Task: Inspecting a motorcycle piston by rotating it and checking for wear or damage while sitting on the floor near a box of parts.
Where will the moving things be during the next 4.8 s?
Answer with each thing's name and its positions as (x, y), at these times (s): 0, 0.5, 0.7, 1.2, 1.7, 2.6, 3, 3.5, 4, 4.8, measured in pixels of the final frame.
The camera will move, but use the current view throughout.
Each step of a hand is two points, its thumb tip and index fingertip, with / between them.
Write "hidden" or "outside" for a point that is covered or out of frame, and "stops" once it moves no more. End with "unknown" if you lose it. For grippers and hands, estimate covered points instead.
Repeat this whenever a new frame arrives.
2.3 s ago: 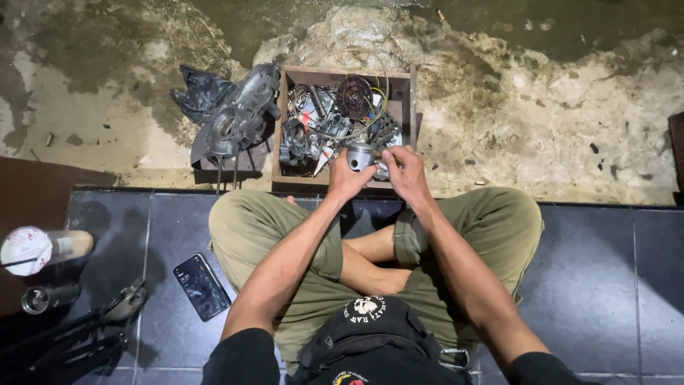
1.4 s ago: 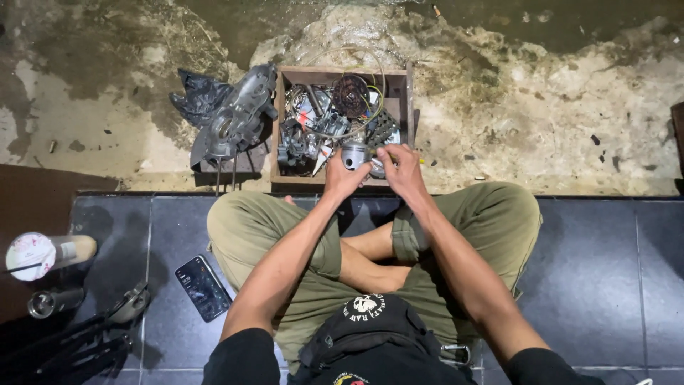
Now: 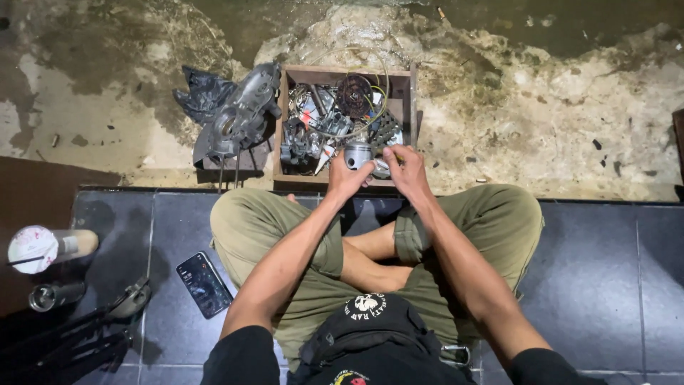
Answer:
left hand: (375, 162)/(363, 159) (374, 166)/(362, 159) (374, 165)/(360, 156) (376, 164)/(360, 153) (375, 164)/(359, 154) (380, 160)/(362, 153) (373, 151)/(364, 144) (380, 157)/(371, 153) (376, 160)/(359, 154) (376, 161)/(357, 152)

